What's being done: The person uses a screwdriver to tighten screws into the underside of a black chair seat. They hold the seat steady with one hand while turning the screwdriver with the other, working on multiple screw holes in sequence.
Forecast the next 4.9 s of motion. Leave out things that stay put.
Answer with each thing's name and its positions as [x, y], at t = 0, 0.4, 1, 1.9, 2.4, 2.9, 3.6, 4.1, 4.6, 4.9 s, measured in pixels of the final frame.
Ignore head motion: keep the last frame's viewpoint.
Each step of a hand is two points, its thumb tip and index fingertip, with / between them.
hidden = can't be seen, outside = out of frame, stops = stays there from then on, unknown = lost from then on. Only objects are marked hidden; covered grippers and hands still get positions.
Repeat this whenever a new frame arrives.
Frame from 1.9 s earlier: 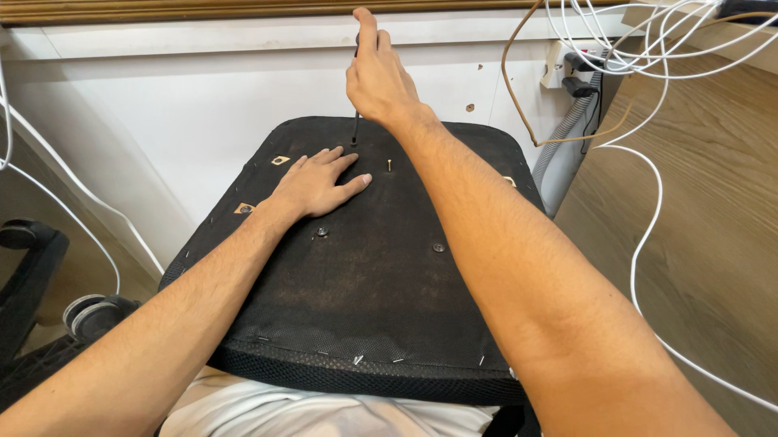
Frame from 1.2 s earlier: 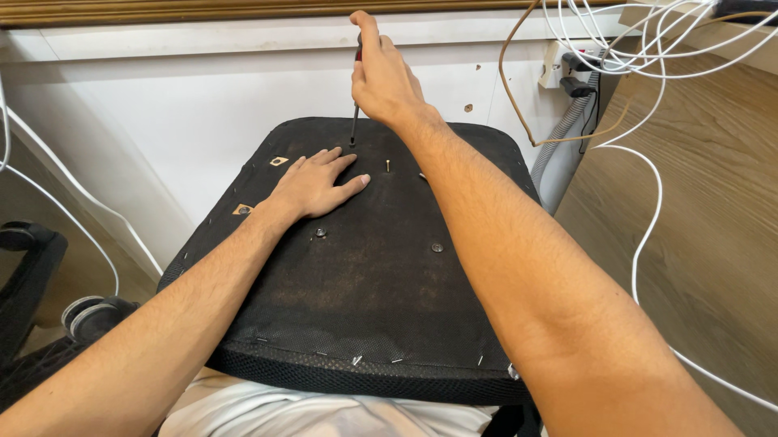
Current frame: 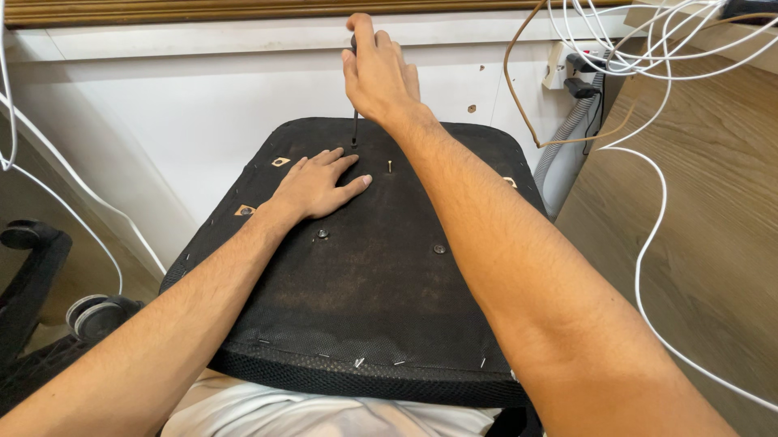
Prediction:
black-handled screwdriver: [355, 87] [358, 90] [374, 91] [349, 89] [363, 89] [360, 91] [359, 88] [350, 90] [362, 91] [366, 91]
right hand: [345, 58]/[351, 24] [356, 65]/[360, 16] [370, 64]/[377, 21] [341, 64]/[347, 38] [356, 61]/[355, 15] [359, 65]/[367, 35] [350, 65]/[355, 23] [348, 66]/[350, 28] [351, 65]/[351, 23] [357, 68]/[367, 26]

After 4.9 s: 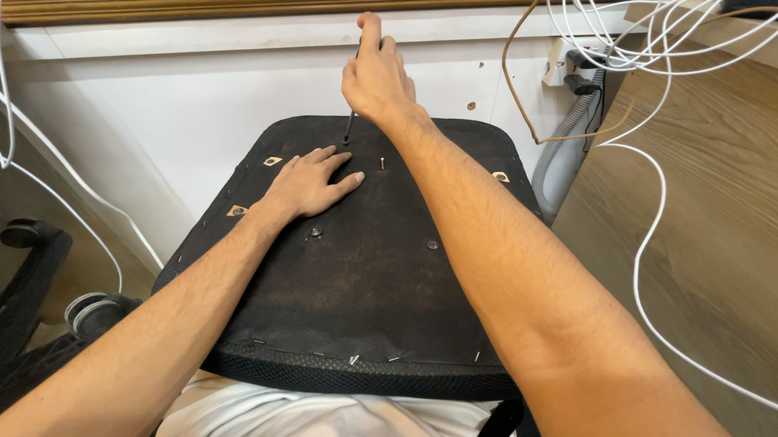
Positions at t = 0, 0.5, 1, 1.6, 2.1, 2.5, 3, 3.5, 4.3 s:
black-handled screwdriver: [361, 89] [343, 87] [355, 88] [359, 89] [350, 87] [359, 91] [351, 90] [360, 96] [340, 85]
right hand: [352, 65]/[361, 23] [336, 65]/[340, 33] [349, 63]/[348, 23] [352, 63]/[357, 22] [346, 68]/[350, 35] [347, 69]/[353, 28] [347, 68]/[352, 34] [366, 73]/[370, 24] [330, 66]/[334, 30]

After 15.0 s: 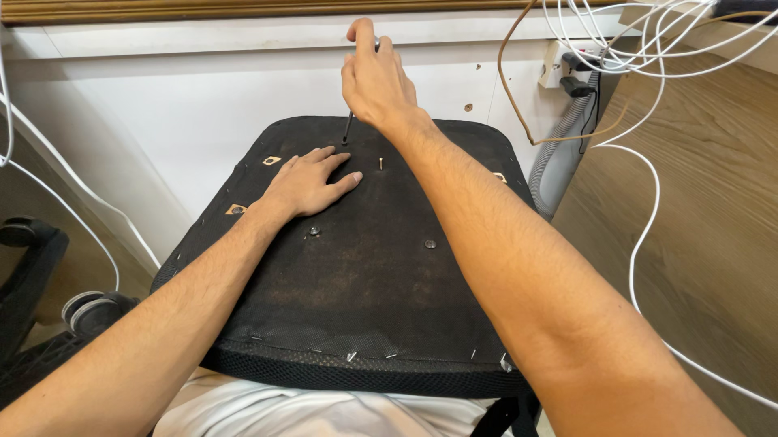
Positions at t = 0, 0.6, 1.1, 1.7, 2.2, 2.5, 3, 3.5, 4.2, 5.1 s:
black-handled screwdriver: [357, 90] [351, 90] [348, 89] [346, 90] [357, 91] [361, 95] [355, 89] [345, 87] [348, 88] [332, 84]
left hand: [356, 177]/[342, 155] [355, 176]/[343, 154] [357, 178]/[343, 154] [357, 178]/[344, 154] [357, 177]/[344, 155] [358, 178]/[345, 155] [360, 180]/[347, 156] [360, 179]/[348, 155] [360, 180]/[349, 156] [377, 199]/[373, 174]
right hand: [347, 62]/[352, 35] [344, 66]/[354, 38] [345, 67]/[348, 32] [331, 68]/[326, 31] [353, 67]/[358, 37] [358, 67]/[367, 36] [345, 63]/[345, 21] [326, 70]/[324, 30] [325, 72]/[326, 37] [313, 69]/[314, 29]

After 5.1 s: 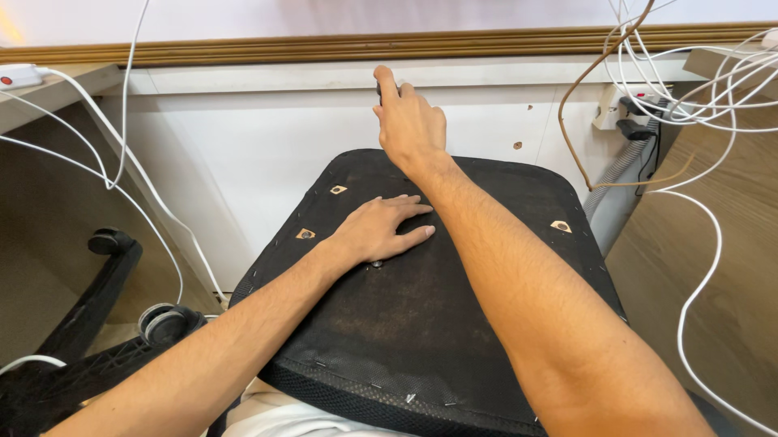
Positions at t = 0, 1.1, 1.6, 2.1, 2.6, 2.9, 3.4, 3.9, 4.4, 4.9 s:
black-handled screwdriver: [393, 125] [409, 121] [408, 120] [399, 121] [416, 123] [409, 124] [402, 124] [407, 122] stops
left hand: [429, 233]/[425, 208] [426, 228]/[421, 208] [426, 227]/[421, 207] [423, 231]/[418, 206] [426, 233]/[421, 206] [426, 235]/[422, 206] [431, 237]/[429, 210] [435, 240]/[432, 209] [421, 219]/[395, 191] [428, 209]/[395, 159]
right hand: [377, 112]/[382, 78] [389, 113]/[394, 74] [397, 109]/[403, 68] [388, 116]/[383, 73] [407, 105]/[417, 74] [392, 104]/[401, 77] [388, 110]/[390, 79] [390, 108]/[398, 72] [400, 114]/[401, 77] [396, 110]/[402, 78]

